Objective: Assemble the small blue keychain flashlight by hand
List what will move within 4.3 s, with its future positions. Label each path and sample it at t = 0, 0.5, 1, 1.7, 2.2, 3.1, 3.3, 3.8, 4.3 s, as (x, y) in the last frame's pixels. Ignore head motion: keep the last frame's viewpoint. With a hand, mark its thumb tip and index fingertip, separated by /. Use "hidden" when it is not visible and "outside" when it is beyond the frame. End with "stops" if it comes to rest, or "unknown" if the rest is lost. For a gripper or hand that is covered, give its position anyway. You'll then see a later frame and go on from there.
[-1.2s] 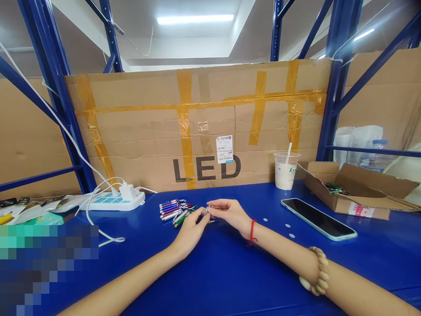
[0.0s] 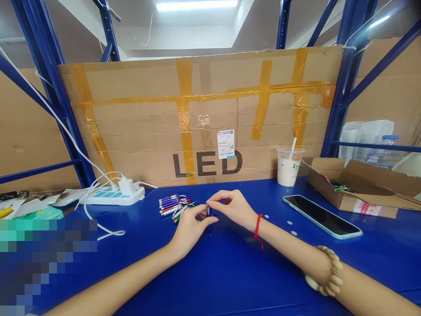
small blue keychain flashlight: (208, 211) (209, 213) (207, 215) (207, 211) (206, 217) (209, 217) (209, 220) stops
left hand: (218, 218)/(214, 219) (216, 218)/(211, 224) (215, 218)/(217, 221) (215, 217)/(218, 220) (211, 214)/(219, 221) (216, 217)/(223, 220) (216, 220)/(222, 225) (211, 220)/(219, 226) (212, 220)/(220, 222)
right hand: (208, 202)/(207, 204) (206, 205)/(207, 209) (206, 207)/(208, 210) (204, 206)/(208, 210) (205, 216)/(216, 218) (212, 216)/(217, 218) (213, 221)/(220, 222) (207, 221)/(220, 225) (211, 216)/(222, 223)

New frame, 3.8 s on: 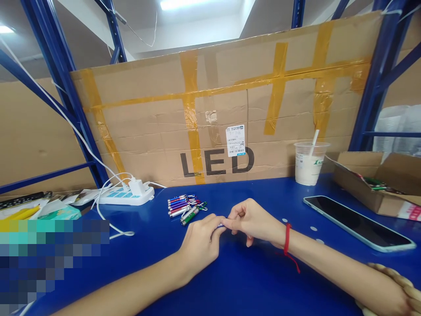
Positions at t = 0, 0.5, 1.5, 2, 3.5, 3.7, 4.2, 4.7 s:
small blue keychain flashlight: (220, 226) (222, 225) (218, 214) (214, 211) (214, 210) (214, 210) (214, 212) (215, 214)
left hand: (221, 224)/(230, 230) (223, 224)/(232, 226) (222, 214)/(226, 214) (219, 211)/(221, 210) (218, 211)/(221, 209) (218, 211)/(221, 211) (220, 213)/(223, 213) (221, 213)/(225, 210)
right hand: (217, 226)/(231, 230) (221, 221)/(234, 228) (219, 202)/(228, 218) (224, 201)/(222, 209) (222, 201)/(220, 206) (219, 206)/(217, 207) stops

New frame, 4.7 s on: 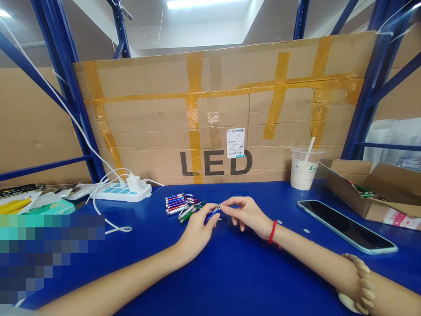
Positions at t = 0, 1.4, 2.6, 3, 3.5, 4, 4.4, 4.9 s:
small blue keychain flashlight: (213, 212) (215, 219) (217, 220) (215, 218) (215, 218) (214, 216) (219, 221) (219, 223)
left hand: (220, 212)/(223, 209) (219, 218)/(229, 221) (218, 221)/(226, 224) (218, 220)/(224, 212) (218, 218)/(221, 217) (219, 216)/(220, 218) (224, 222)/(219, 226) (223, 223)/(220, 227)
right hand: (219, 207)/(217, 207) (215, 214)/(225, 224) (222, 214)/(227, 220) (217, 216)/(225, 220) (217, 215)/(223, 220) (219, 215)/(222, 214) (225, 226)/(236, 223) (223, 224)/(233, 225)

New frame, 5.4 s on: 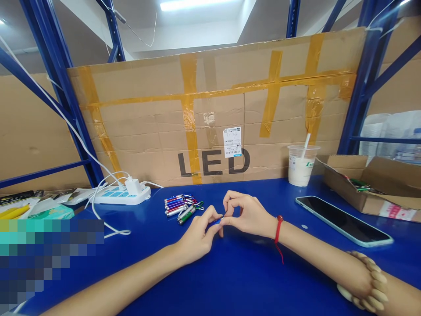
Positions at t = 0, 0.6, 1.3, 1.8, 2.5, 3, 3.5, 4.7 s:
small blue keychain flashlight: (215, 223) (220, 227) (216, 225) (210, 213) (211, 212) (211, 212) (211, 212) (213, 219)
left hand: (222, 220)/(218, 226) (225, 227)/(223, 229) (222, 225)/(228, 224) (213, 214)/(219, 213) (213, 212)/(218, 211) (215, 212)/(219, 211) (215, 212)/(219, 209) (219, 218)/(216, 223)
right hand: (219, 220)/(230, 222) (215, 219)/(236, 224) (213, 216)/(236, 222) (214, 211)/(221, 210) (217, 209)/(217, 207) (218, 208)/(217, 208) (218, 207)/(217, 207) (218, 216)/(220, 216)

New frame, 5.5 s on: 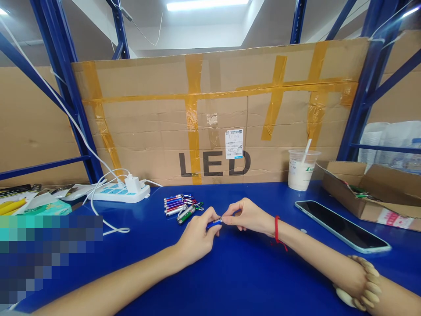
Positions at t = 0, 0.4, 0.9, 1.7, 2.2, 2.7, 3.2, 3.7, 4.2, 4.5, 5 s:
small blue keychain flashlight: (214, 224) (213, 222) (213, 223) (212, 222) (213, 221) (211, 216) (214, 219) (212, 219) (212, 220) (212, 217) (213, 215)
left hand: (218, 224)/(218, 227) (217, 224)/(217, 227) (215, 225)/(216, 226) (215, 224)/(216, 226) (218, 221)/(221, 222) (215, 216)/(218, 215) (217, 220)/(217, 224) (217, 218)/(218, 222) (219, 217)/(221, 218) (219, 219)/(224, 216) (217, 216)/(224, 215)
right hand: (220, 221)/(222, 224) (218, 220)/(222, 224) (217, 222)/(221, 224) (217, 217)/(223, 226) (218, 212)/(223, 228) (217, 212)/(218, 212) (217, 216)/(221, 218) (215, 209)/(219, 235) (214, 211)/(223, 234) (215, 213)/(223, 235) (217, 207)/(224, 225)

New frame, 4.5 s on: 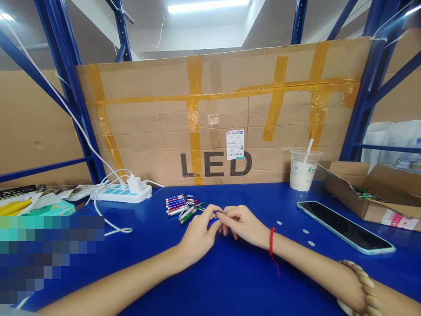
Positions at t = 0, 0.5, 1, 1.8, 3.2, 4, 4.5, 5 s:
right hand: (216, 214)/(225, 236) (218, 207)/(226, 225) (219, 208)/(215, 207) (219, 209)/(220, 213) (218, 214)/(221, 217) (218, 217)/(221, 223) (218, 214)/(222, 215) (223, 214)/(221, 215)

